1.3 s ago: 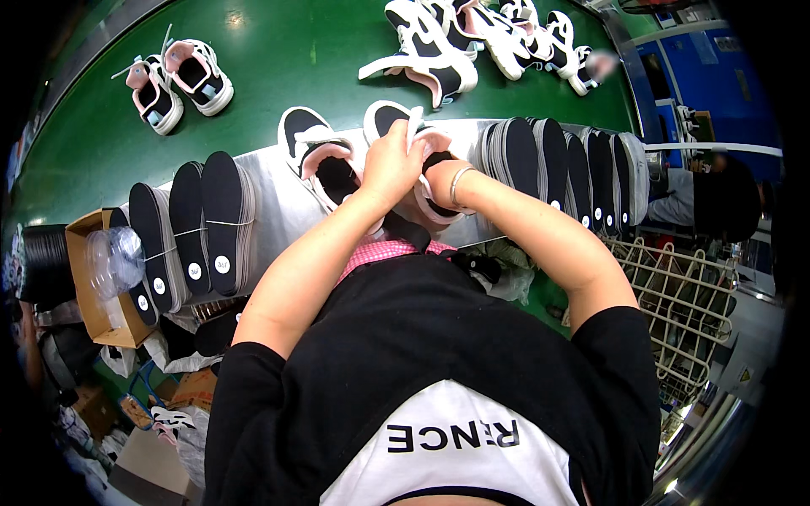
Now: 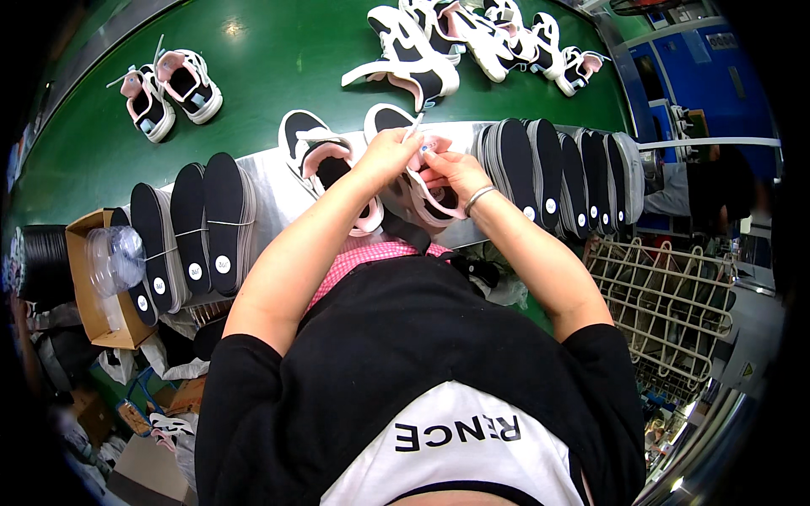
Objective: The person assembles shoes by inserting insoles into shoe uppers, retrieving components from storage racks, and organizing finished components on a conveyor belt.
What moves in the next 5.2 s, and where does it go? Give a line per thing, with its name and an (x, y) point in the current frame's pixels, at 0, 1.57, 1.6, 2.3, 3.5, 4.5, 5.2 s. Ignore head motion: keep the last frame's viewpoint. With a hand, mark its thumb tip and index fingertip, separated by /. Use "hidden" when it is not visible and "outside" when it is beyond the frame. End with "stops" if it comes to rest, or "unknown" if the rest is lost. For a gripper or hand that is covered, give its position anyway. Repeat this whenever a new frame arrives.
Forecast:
black and white sneaker: (324, 167) (319, 158) (314, 156) (226, 37) (231, 56) stops
black and white sneaker: (415, 167) (378, 155) (377, 154) (286, 53) stops
black and white sneaker: (408, 46) (408, 46) (408, 46) (398, 26) (434, 147) (411, 155) (414, 151)
black and white sneaker: (418, 80) (418, 80) (418, 80) (413, 55) (517, 143) stops
black insole: (437, 190) (391, 173) (389, 172) (285, 47) stops
black insole: (515, 167) (515, 167) (515, 167) (515, 167) (534, 170) (472, 185) (434, 163)
left hand: (423, 135)/(425, 149) (351, 197)/(306, 148) (380, 200)/(336, 144) (271, 74)/(249, 48) (427, 156)/(401, 115) (408, 120)/(398, 126) (411, 146)/(400, 122)
right hand: (426, 152)/(421, 165) (412, 189)/(412, 166) (410, 190)/(408, 167) (406, 86)/(418, 52) (529, 173)/(539, 168) (465, 204)/(465, 196) (463, 194)/(465, 183)

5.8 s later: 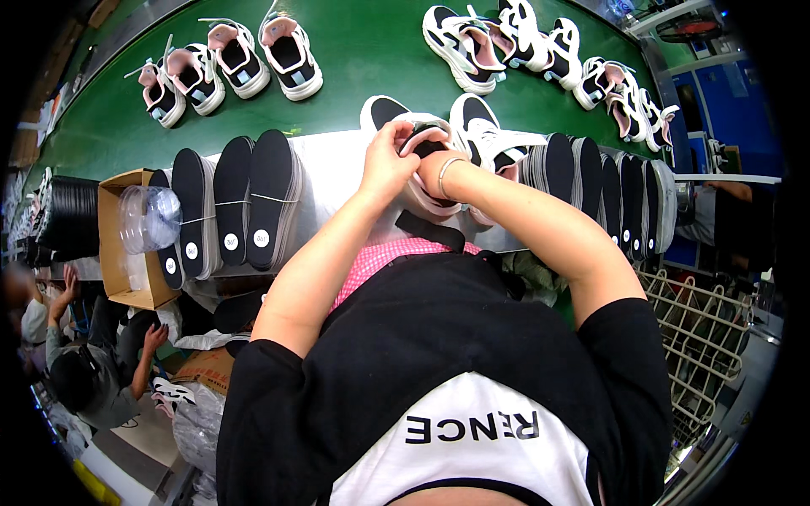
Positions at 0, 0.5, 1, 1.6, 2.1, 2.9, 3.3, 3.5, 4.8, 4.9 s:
black and white sneaker: (408, 152) (410, 149) (415, 153) (420, 154) (384, 159) (402, 144) stops
black and white sneaker: (486, 145) (486, 145) (486, 145) (486, 145) (531, 139) (511, 167) stops
black insole: (428, 149) (430, 151) (430, 167) (437, 166) (387, 173) (409, 167) stops
black insole: (559, 171) (559, 171) (559, 171) (559, 171) (559, 171) (599, 216) (531, 180) (531, 187) (521, 178) (523, 179)
left hand: (413, 156)/(409, 125) (415, 155)/(411, 129) (412, 166)/(411, 141) (420, 154)/(416, 130) (369, 152)/(368, 121) (516, 146)/(503, 137) (522, 156)/(510, 156) (513, 149)/(502, 144) stops
right hand: (428, 183)/(429, 183) (439, 188)/(439, 181) (445, 188)/(440, 176) (464, 211)/(459, 208) (489, 185)/(488, 165) (586, 207)/(580, 218) (517, 204)/(522, 209) (529, 223)/(538, 203) (520, 209)/(517, 204) (525, 218)/(527, 213)

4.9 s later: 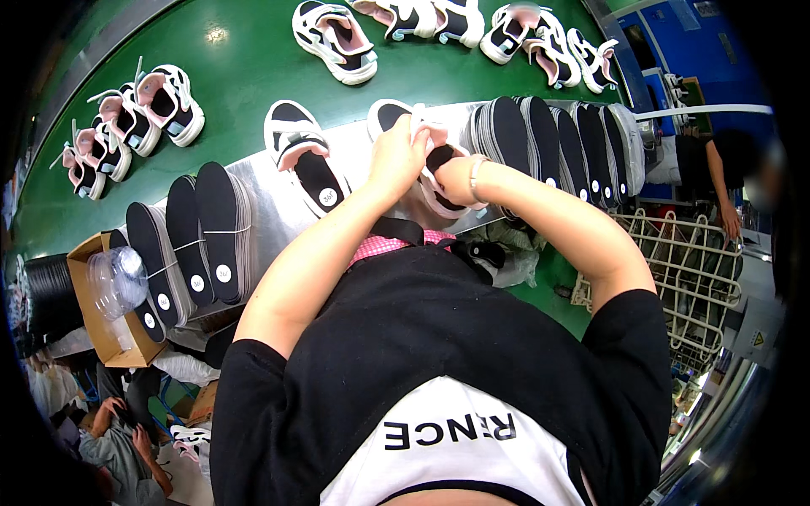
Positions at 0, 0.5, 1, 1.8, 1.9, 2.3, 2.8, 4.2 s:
black and white sneaker: (304, 158) (304, 158) (304, 158) (300, 143) (290, 128) (215, 42) (214, 56) (214, 56)
black and white sneaker: (418, 157) (422, 159) (418, 156) (359, 145) (349, 127) (265, 47) (258, 53) (258, 53)
black and white sneaker: (335, 42) (335, 42) (335, 42) (335, 42) (335, 42) (335, 42) (335, 37) (412, 134)
black and white sneaker: (406, 14) (406, 14) (406, 14) (406, 14) (406, 14) (406, 14) (395, 7) (417, 119)
black insole: (316, 178) (316, 178) (316, 178) (308, 158) (290, 142) (251, 103) (211, 64) (211, 64)
black insole: (439, 159) (439, 175) (439, 168) (376, 166) (350, 145) (267, 44) (258, 50) (258, 50)
black insole: (510, 137) (510, 137) (510, 137) (510, 137) (510, 137) (510, 137) (510, 137) (607, 163)
left hand: (426, 132)/(415, 128) (410, 146)/(405, 141) (420, 134)/(410, 127) (362, 162)/(319, 118) (327, 142)/(297, 106) (248, 42)/(232, 32) (345, 91)/(339, 67) (391, 133)/(385, 107)
right hand: (455, 199)/(458, 192) (463, 163)/(453, 154) (454, 207)/(450, 204) (376, 217)/(369, 200) (358, 205)/(349, 171) (401, 93)/(397, 84) (367, 53)/(372, 47) (487, 139)/(509, 126)

